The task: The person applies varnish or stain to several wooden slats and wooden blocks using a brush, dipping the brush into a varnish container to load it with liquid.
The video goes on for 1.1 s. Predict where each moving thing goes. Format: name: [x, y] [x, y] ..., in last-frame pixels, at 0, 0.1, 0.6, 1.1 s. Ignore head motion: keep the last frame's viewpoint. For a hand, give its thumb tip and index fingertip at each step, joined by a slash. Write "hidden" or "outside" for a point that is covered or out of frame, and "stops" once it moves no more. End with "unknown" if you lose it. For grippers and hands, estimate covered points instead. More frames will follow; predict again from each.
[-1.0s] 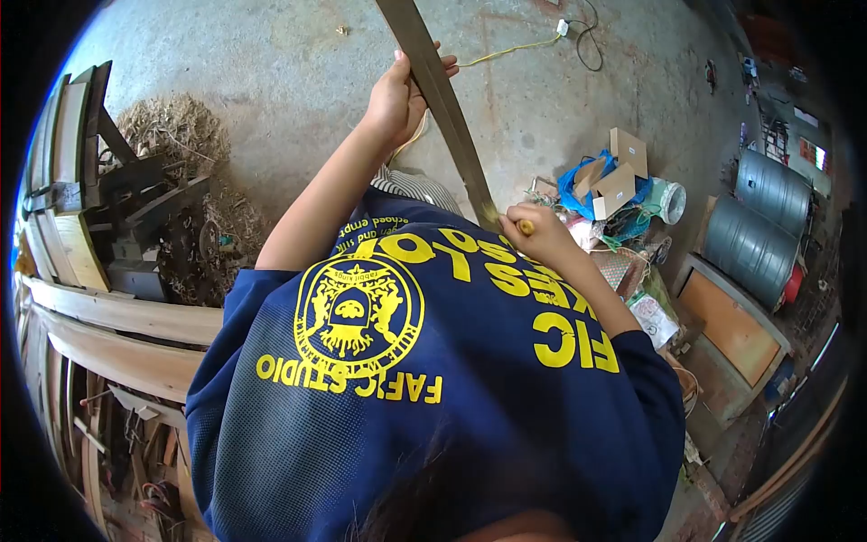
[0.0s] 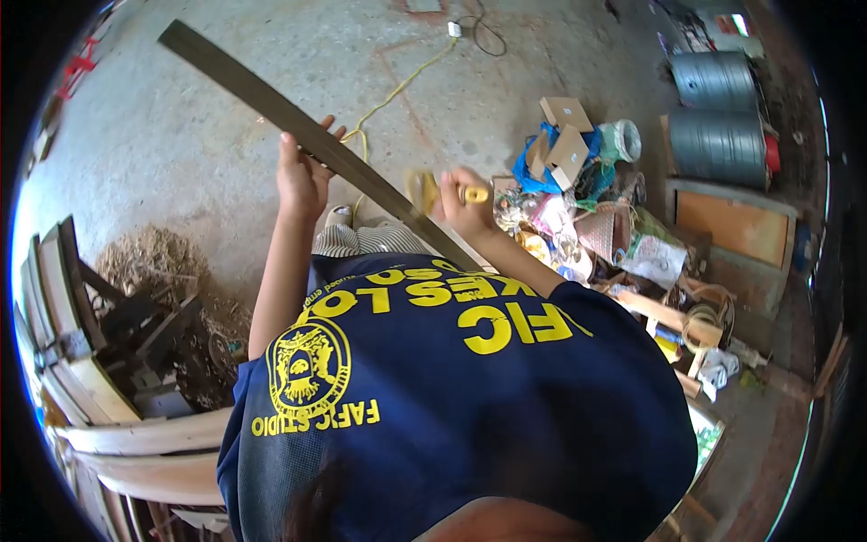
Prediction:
long dark wooden slat: [325, 146] [322, 147] [320, 127] [352, 125]
yellow-handled paintbrush: [444, 192] [403, 144] [278, 53] [349, 11]
left hand: [283, 133]/[317, 116] [282, 135]/[322, 117] [280, 126]/[320, 102] [291, 105]/[342, 84]
right hand: [441, 179]/[448, 193] [402, 129]/[404, 145] [260, 10]/[272, 24] [293, 18]/[307, 24]

